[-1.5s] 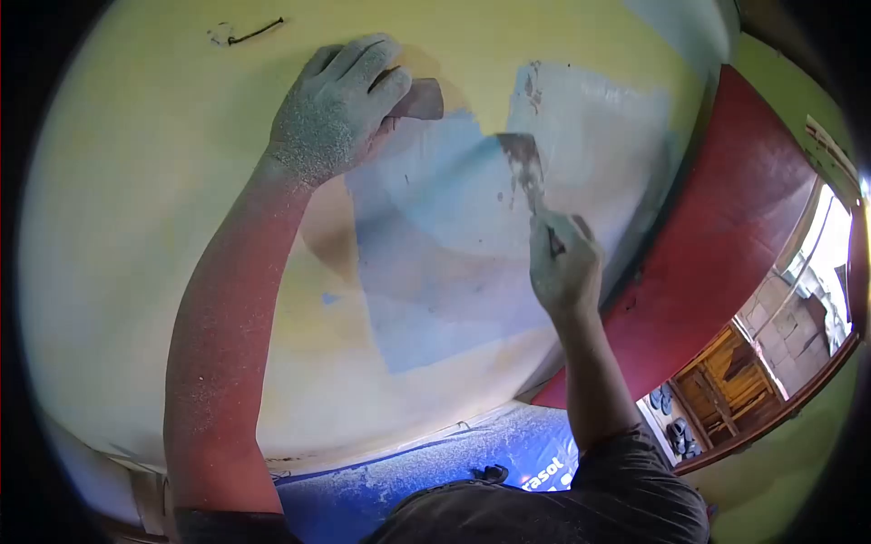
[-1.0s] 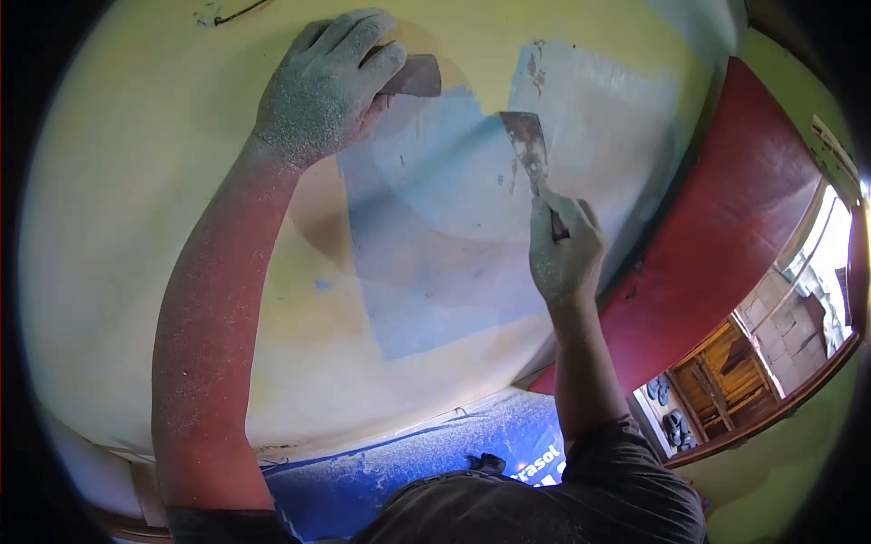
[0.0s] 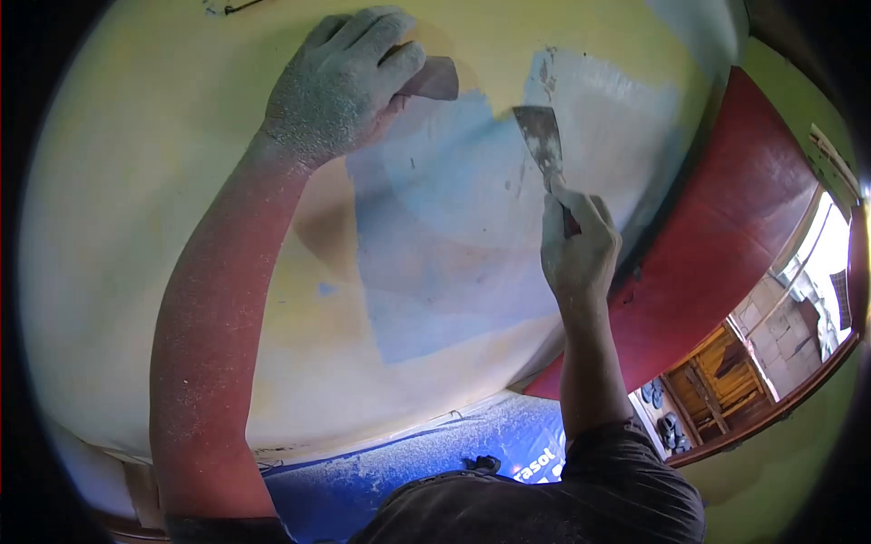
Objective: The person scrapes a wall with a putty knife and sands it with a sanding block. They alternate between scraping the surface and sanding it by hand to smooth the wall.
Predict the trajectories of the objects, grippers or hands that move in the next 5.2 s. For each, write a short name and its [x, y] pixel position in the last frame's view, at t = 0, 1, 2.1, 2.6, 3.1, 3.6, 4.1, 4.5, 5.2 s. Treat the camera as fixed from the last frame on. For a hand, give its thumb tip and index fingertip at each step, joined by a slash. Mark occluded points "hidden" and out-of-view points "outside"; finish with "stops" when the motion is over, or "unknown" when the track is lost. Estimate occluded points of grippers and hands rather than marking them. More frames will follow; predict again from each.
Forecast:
metal putty knife: [550, 165] [548, 172] [555, 148] [563, 118] [544, 186] [551, 161] [548, 153] [548, 162] [552, 166]
right hand: [558, 202]/[555, 186] [555, 207]/[553, 194] [559, 180]/[559, 172] [571, 154]/[568, 145] [550, 223]/[550, 205] [556, 201]/[557, 179] [556, 194]/[555, 178] [556, 205]/[556, 186] [562, 195]/[558, 180]

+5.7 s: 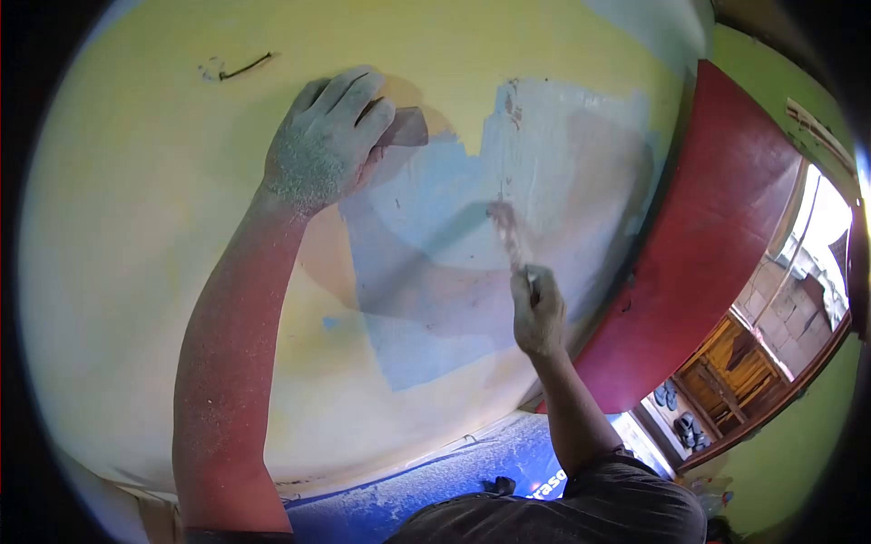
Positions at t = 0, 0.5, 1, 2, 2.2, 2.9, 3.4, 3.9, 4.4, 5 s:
metal putty knife: [513, 246] [495, 296] [489, 388] [525, 221] [508, 206] [512, 195] [506, 202] [513, 178] [513, 192] [516, 171]
folded piece of sandpaper: [401, 128] [397, 128] [506, 93] [343, 292] [317, 294] [324, 298] [325, 300] [331, 302] [337, 308] [339, 309]
left hand: [379, 131]/[381, 110] [371, 134]/[386, 103] [473, 102]/[507, 73] [357, 288]/[339, 287] [329, 291]/[315, 288] [337, 301]/[321, 298] [339, 304]/[320, 301] [345, 309]/[327, 301] [353, 317]/[338, 304] [352, 316]/[338, 305]
right hand: [516, 278]/[526, 274] [489, 328]/[498, 313] [493, 407]/[495, 401] [533, 263]/[532, 232] [519, 242]/[516, 217] [523, 228]/[521, 212] [517, 229]/[516, 212] [522, 216]/[523, 199] [521, 223]/[521, 206] [520, 204]/[521, 179]

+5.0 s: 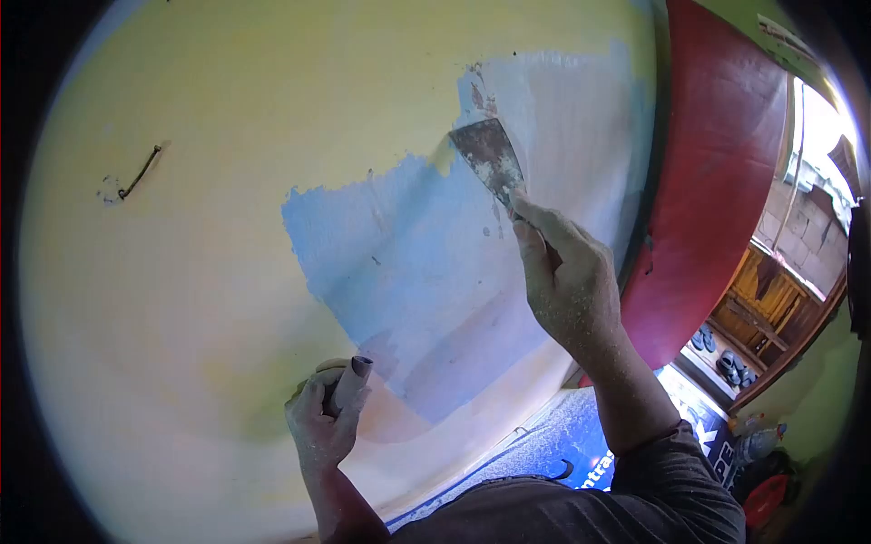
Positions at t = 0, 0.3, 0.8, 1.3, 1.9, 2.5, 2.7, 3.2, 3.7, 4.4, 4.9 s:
metal putty knife: [508, 186] [506, 190] [508, 205] [505, 178] [509, 163] [515, 160] [512, 180] [506, 176] [506, 163] [510, 179] [532, 356]
folded piece of sandpaper: [348, 385] [350, 386] [350, 384] [352, 384] [355, 383] [355, 382] [355, 383] [355, 383] [355, 381] [353, 380] [452, 398]
left hand: [365, 389]/[347, 381] [366, 390]/[347, 378] [363, 388]/[348, 381] [360, 389]/[351, 379] [367, 385]/[352, 375] [366, 386]/[352, 377] [365, 384]/[352, 375] [364, 386]/[349, 378] [365, 383]/[353, 379] [363, 381]/[352, 379] [471, 407]/[442, 391]
right hand: [522, 228]/[516, 196] [523, 232]/[519, 203] [530, 236]/[524, 214] [529, 217]/[520, 197] [533, 205]/[527, 184] [537, 203]/[532, 180] [533, 219]/[524, 191] [522, 214]/[517, 187] [523, 209]/[518, 180] [527, 223]/[525, 190] [527, 381]/[537, 364]

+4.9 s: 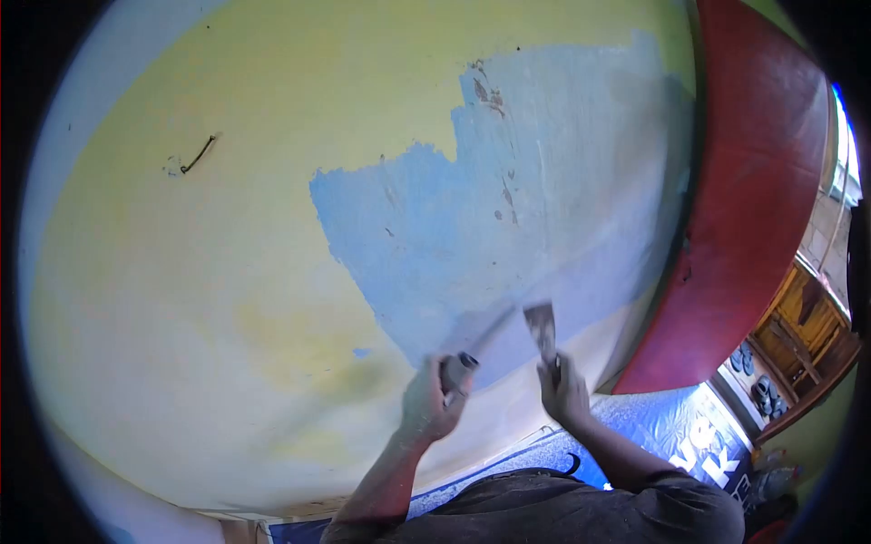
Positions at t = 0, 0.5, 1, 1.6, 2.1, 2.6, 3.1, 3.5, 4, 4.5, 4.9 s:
metal putty knife: [547, 345] [527, 293] [502, 234] [484, 224] [483, 226] [487, 222] [492, 226] [489, 215] [489, 216] [487, 208] [487, 200]
folded piece of sandpaper: [457, 371] [512, 337] [485, 262] [474, 251] [474, 256] [476, 246] [479, 246] [478, 236] [478, 237] [478, 226] [476, 219]
left hand: [473, 382]/[450, 364] [506, 319]/[524, 288] [464, 236]/[479, 210] [462, 219]/[458, 200] [460, 223]/[459, 210] [455, 217]/[455, 201] [462, 212]/[462, 198] [460, 209]/[460, 189] [458, 202]/[457, 187] [457, 196]/[459, 179] [453, 188]/[455, 172]
right hand: [539, 370]/[551, 353] [534, 346]/[542, 296] [525, 286]/[506, 243] [506, 262]/[487, 253] [504, 266]/[483, 260] [503, 256]/[485, 252] [507, 256]/[487, 247] [505, 250]/[484, 241] [500, 249]/[485, 241] [501, 244]/[486, 227] [502, 234]/[485, 219]

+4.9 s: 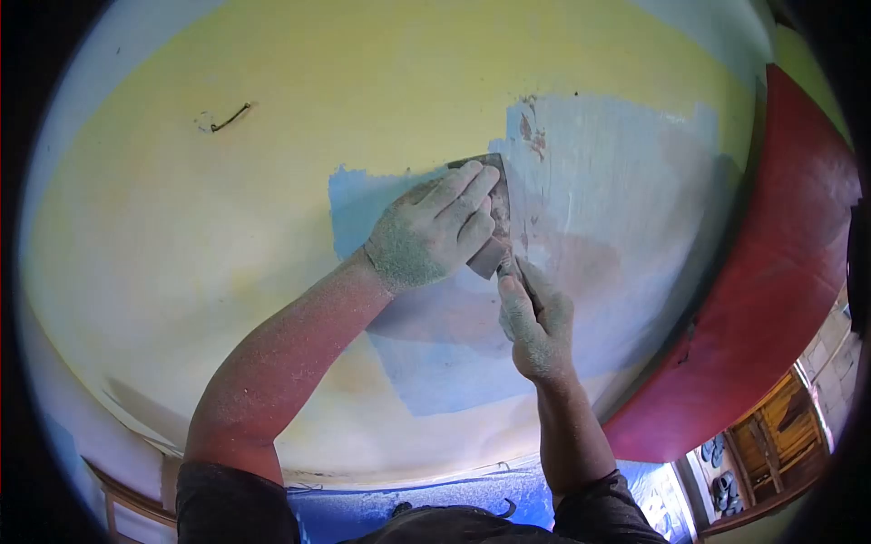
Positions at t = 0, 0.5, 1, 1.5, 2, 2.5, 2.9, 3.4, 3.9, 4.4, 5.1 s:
metal putty knife: [501, 242] [502, 249] [498, 254] [495, 263] [492, 265] [493, 253] [500, 250] [501, 239] [501, 238] [501, 245] [534, 359]
folded piece of sandpaper: [485, 258] [485, 266] [480, 272] [477, 279] [471, 281] [474, 268] [480, 265] [482, 253] [485, 252] [481, 259] [417, 333]
left hand: [471, 221]/[477, 206] [475, 230]/[477, 215] [473, 235]/[478, 220] [471, 237]/[475, 222] [465, 238]/[471, 223] [465, 228]/[468, 216] [472, 230]/[476, 216] [473, 217]/[479, 203] [474, 213]/[480, 201] [478, 216]/[478, 203] [427, 339]/[413, 298]
right hand: [506, 280]/[495, 258] [509, 291]/[502, 263] [502, 293]/[495, 268] [501, 300]/[492, 276] [497, 306]/[487, 280] [500, 292]/[489, 269] [508, 289]/[498, 264] [508, 277]/[498, 254] [506, 275]/[497, 254] [510, 277]/[500, 256] [545, 400]/[556, 370]

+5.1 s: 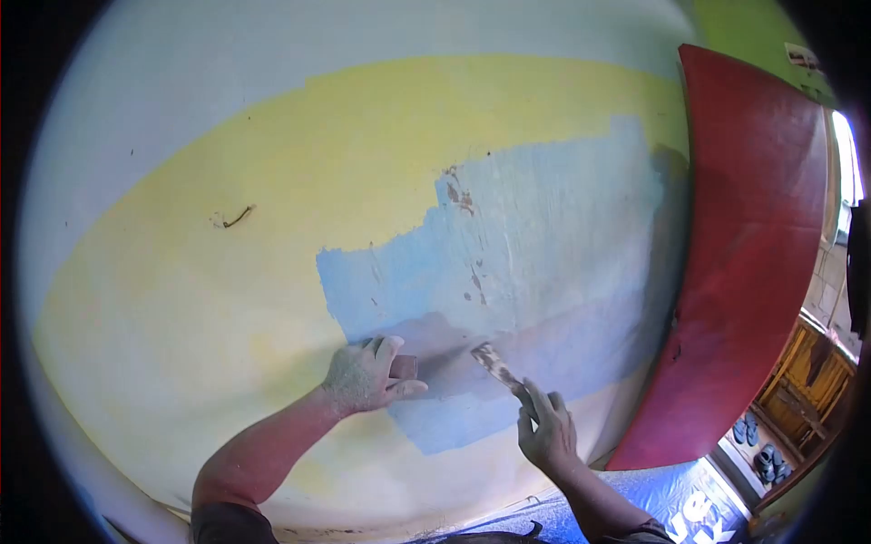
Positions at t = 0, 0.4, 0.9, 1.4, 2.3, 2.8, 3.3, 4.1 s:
metal putty knife: [506, 377] [501, 410] [564, 465] [557, 462] [557, 454] [556, 454] [515, 387] [348, 294]
folded piece of sandpaper: [401, 367] [436, 214] [448, 267] [451, 261] [385, 294] [447, 417] [414, 402] [328, 332]
left hand: [410, 371]/[394, 340] [427, 232]/[428, 203] [432, 279]/[448, 256] [425, 281]/[446, 258] [378, 308]/[375, 296] [440, 430]/[446, 417] [415, 405]/[407, 392] [332, 318]/[333, 285]
right hand: [524, 410]/[528, 382] [514, 434]/[520, 405] [565, 487]/[577, 476] [566, 484]/[572, 474] [562, 472]/[565, 470] [562, 472]/[561, 468] [521, 417]/[523, 384] [352, 336]/[343, 302]

